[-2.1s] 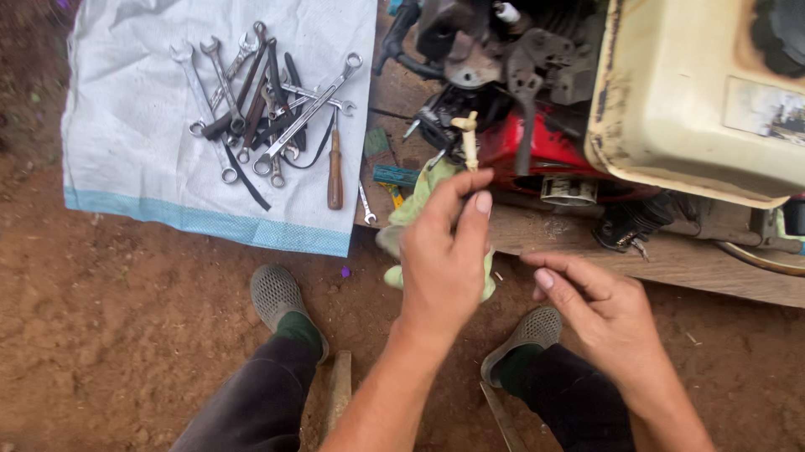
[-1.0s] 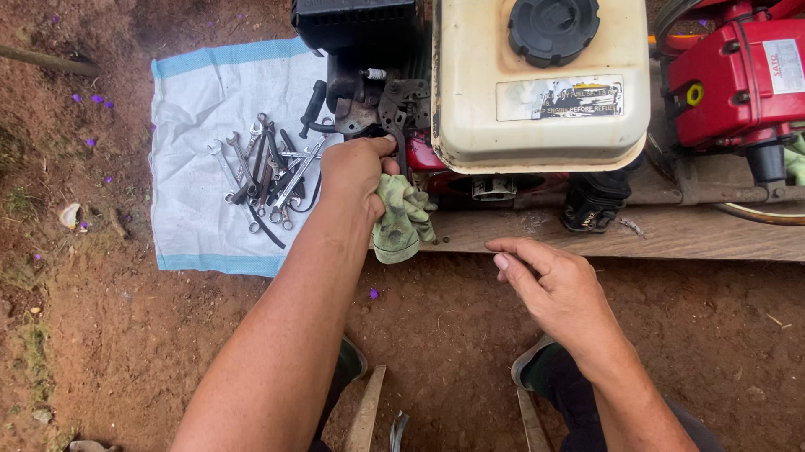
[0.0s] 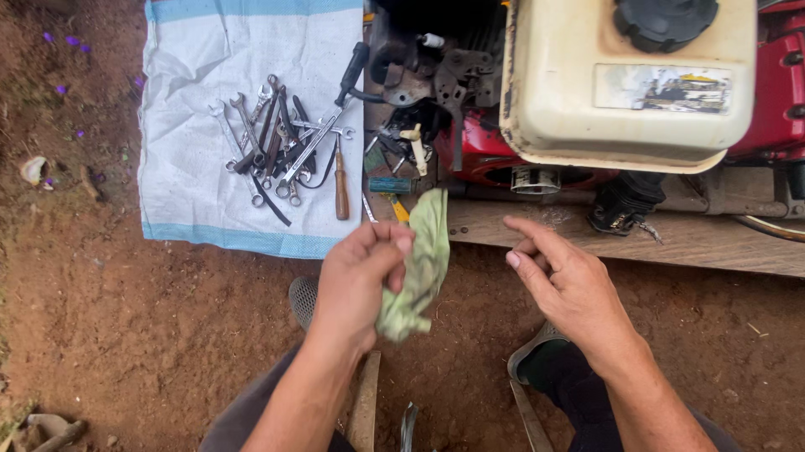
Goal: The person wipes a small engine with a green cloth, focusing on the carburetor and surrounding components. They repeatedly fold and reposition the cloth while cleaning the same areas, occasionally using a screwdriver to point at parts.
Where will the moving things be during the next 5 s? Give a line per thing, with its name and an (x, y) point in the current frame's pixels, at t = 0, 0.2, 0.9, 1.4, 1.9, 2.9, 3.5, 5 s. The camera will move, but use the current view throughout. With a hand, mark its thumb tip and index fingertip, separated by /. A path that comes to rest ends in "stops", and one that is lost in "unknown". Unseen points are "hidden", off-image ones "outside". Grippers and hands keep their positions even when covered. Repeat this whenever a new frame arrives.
light green cloth: (419, 267) (393, 338) (392, 343) (389, 348) (389, 351) (390, 352) stops
left hand: (405, 245)/(408, 240) (404, 280)/(409, 278) (416, 290)/(423, 291) (415, 289)/(422, 291) (416, 290)/(423, 290) (417, 296)/(424, 294) stops
right hand: (512, 262)/(510, 226) (496, 247)/(506, 188) (477, 207)/(511, 127) (474, 207)/(537, 138) (521, 154)/(500, 132) (448, 196)/(469, 119) (462, 172)/(471, 115) (474, 171)/(481, 131)

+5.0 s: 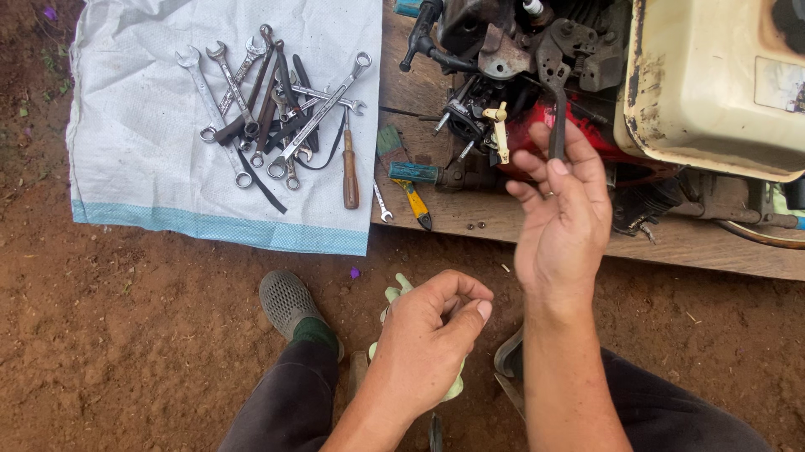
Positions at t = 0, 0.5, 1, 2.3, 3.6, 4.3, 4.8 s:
light green cloth: (453, 377) (454, 377) (454, 379) (389, 304) stops
right hand: (554, 166)/(562, 122) (550, 166)/(532, 145) (571, 166)/(594, 97) (553, 163)/(562, 104) (532, 168)/(548, 93) (543, 191)/(571, 122) (553, 198)/(600, 125)

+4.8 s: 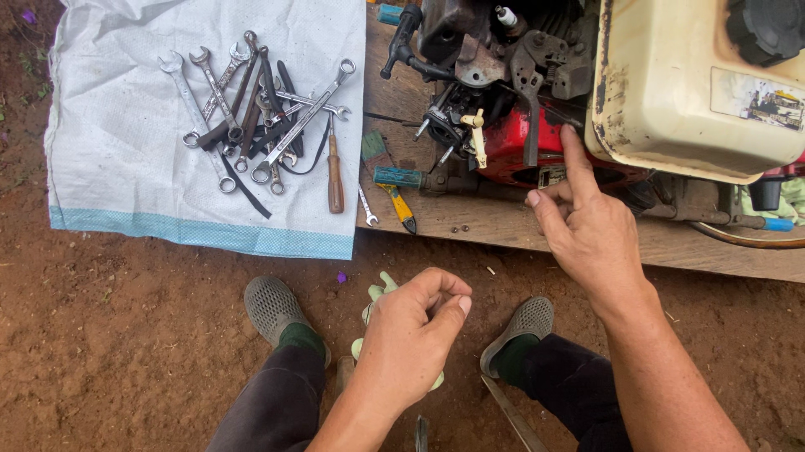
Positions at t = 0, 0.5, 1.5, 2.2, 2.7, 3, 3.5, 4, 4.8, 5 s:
right hand: (532, 199)/(574, 128) (531, 173)/(583, 102) (521, 199)/(556, 124) (526, 201)/(582, 138) (608, 163)/(579, 125) (615, 158)/(585, 126) (619, 167)/(574, 126) (617, 148)/(570, 119) (611, 165)/(586, 132) (606, 167)/(589, 131)

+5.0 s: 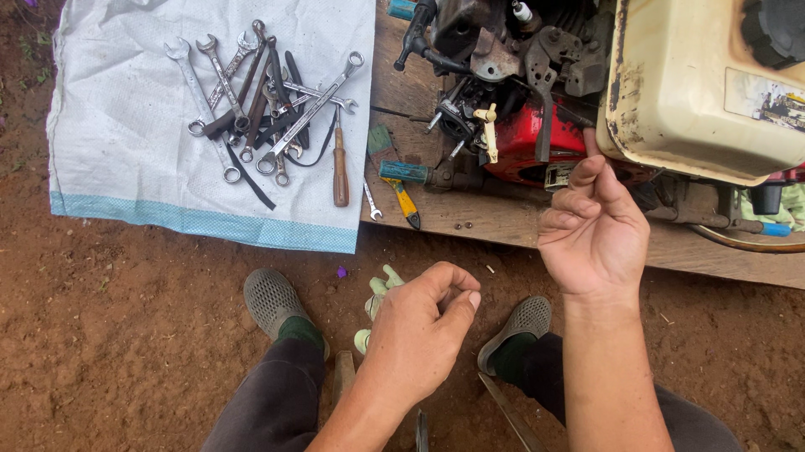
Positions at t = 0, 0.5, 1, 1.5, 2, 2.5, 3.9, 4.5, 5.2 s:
light green cloth: (375, 299) (376, 297) (376, 298) (377, 301) (375, 300) (374, 299) (458, 284) stops
right hand: (611, 169)/(596, 133) (606, 166)/(587, 132) (610, 186)/(610, 155) (606, 192)/(617, 151) (612, 192)/(621, 150) (618, 192)/(621, 151) (520, 209)/(550, 166) (525, 173)/(575, 101) (527, 171)/(581, 104)

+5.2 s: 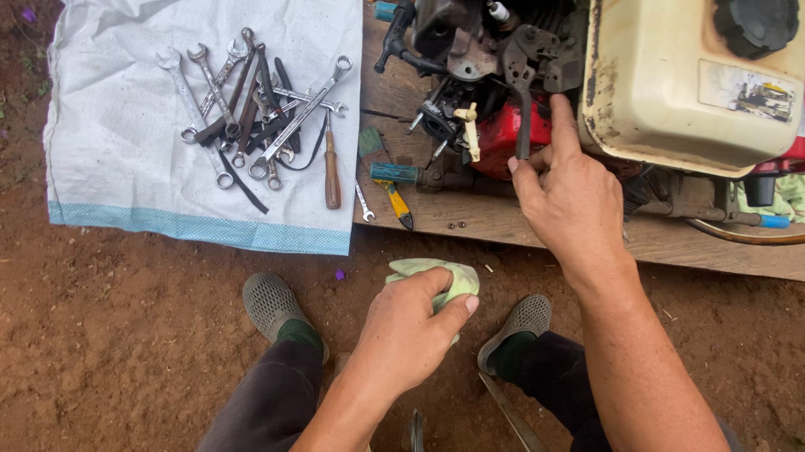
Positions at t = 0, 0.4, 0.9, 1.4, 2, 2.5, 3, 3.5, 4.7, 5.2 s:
light green cloth: (450, 282) (447, 272) (449, 275) (451, 274) (472, 307) (491, 328) (485, 309) (485, 297) (499, 285) (531, 218)
left hand: (473, 302)/(457, 301) (472, 301)/(453, 304) (472, 299)/(455, 298) (473, 299)/(458, 295) (485, 297)/(477, 299) (493, 321)/(502, 317) (510, 304)/(512, 303) (496, 283)/(502, 261) (454, 255)/(461, 258) (462, 266)/(470, 260)
right hand: (517, 166)/(568, 97) (519, 165)/(570, 98) (522, 176)/(573, 101) (524, 194)/(583, 124) (498, 293)/(477, 294) (530, 305)/(517, 319) (546, 280)/(544, 229) (531, 257)/(475, 263) (584, 247)/(527, 252) (533, 210)/(556, 179)

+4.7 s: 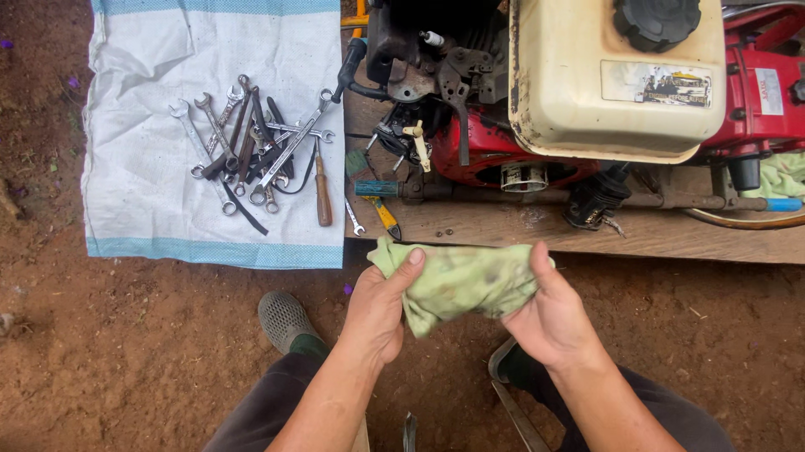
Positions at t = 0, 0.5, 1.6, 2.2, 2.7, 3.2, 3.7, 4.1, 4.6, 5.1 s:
light green cloth: (463, 281) (490, 217) (468, 185) (479, 187) (478, 190) (480, 190) (493, 210) (494, 196) (470, 192) (452, 181)
left hand: (418, 254)/(430, 259) (421, 263)/(431, 258) (436, 285)/(448, 283) (426, 281)/(435, 277) (421, 280)/(429, 276) stops
right hand: (538, 241)/(487, 248) (489, 209)/(512, 179) (450, 203)/(461, 196) (463, 188)/(491, 210) (470, 196)/(501, 219) (474, 202)/(494, 221) (497, 220)/(515, 233) (487, 203)/(505, 210) (466, 198)/(484, 177) (450, 188)/(466, 171)

